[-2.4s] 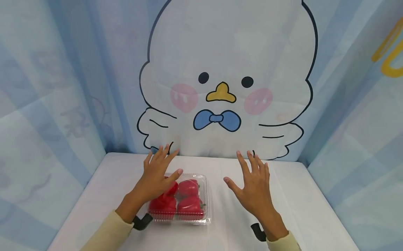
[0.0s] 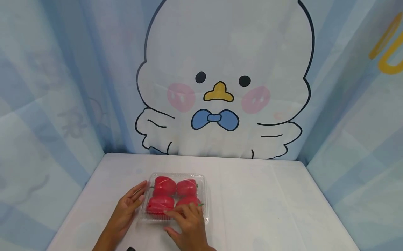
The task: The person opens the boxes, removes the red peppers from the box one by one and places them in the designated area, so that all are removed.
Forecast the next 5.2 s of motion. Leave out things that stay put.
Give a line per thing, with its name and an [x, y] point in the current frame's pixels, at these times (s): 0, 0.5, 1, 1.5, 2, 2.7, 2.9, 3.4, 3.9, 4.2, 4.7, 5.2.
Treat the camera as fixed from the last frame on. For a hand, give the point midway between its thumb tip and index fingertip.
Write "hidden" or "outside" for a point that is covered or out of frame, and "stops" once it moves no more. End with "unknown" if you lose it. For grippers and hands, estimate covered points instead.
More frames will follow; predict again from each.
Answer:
clear plastic clamshell box lid: [175, 195] [174, 195] [175, 194] [175, 193] [175, 191] [175, 188] [175, 186] [176, 182] [177, 176] [177, 174] [177, 168] [178, 164]
left hand: [148, 185] [148, 185] [148, 185] [149, 186] [148, 185] [150, 190] [151, 191] stops
right hand: [166, 218] [166, 221] [167, 220] [169, 218] [168, 218] [171, 209] [172, 205] [174, 198] [174, 185] [176, 180] [190, 170] [202, 166]

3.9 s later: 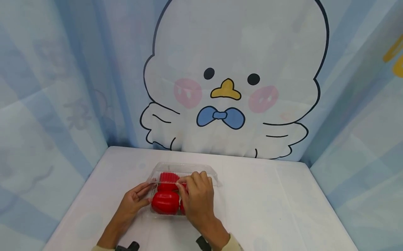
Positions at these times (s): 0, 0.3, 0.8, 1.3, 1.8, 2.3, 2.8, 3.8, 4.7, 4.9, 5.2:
clear plastic clamshell box lid: [183, 174] [183, 171] [183, 165] [184, 161] [184, 158] [184, 157] [185, 154] [185, 149] [185, 152] [184, 155] [184, 158]
right hand: [179, 182] [181, 177] [196, 168] [207, 164] [211, 162] [212, 160] [214, 158] [211, 154] [210, 158] stops

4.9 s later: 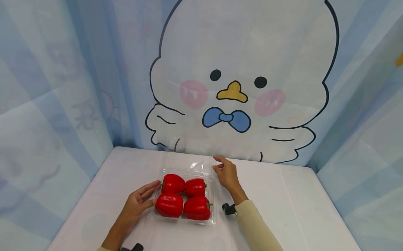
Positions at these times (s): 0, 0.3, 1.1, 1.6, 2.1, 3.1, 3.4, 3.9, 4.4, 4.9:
right hand: [215, 161] [214, 162] [214, 164] [213, 162] [208, 169] [197, 197] [196, 202] [197, 204] [197, 201] [200, 198]

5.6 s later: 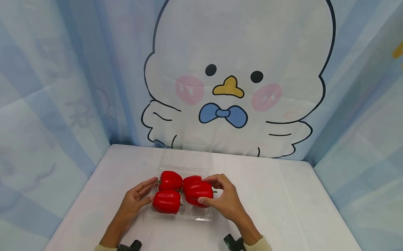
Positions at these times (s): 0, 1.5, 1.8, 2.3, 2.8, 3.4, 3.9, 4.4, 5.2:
red bell pepper: [200, 194] [224, 180] [227, 181] [228, 184] stops
right hand: [203, 187] [228, 175] [231, 176] [233, 178] [232, 178] [231, 181] [229, 177] [221, 177] [204, 181]

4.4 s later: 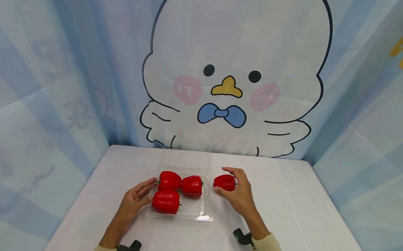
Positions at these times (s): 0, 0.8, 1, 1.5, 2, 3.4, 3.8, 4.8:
red bell pepper: [191, 185] [191, 185] [191, 185] [191, 185] [191, 185] [193, 187] [196, 186] [205, 182]
right hand: [220, 177] [203, 181] [200, 182] [197, 183] [194, 185] [194, 186] [197, 184] [206, 180]

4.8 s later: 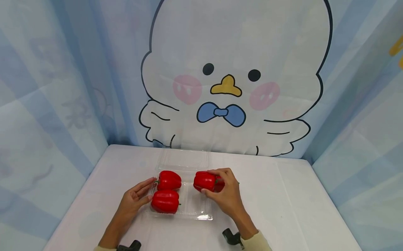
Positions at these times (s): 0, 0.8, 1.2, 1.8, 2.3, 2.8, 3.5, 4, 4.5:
red bell pepper: [205, 181] [212, 180] [216, 178] [227, 177] [238, 176] [249, 178] [261, 184] [262, 187] [264, 191]
right hand: [206, 180] [213, 178] [218, 176] [229, 175] [241, 174] [253, 176] [265, 182] stops

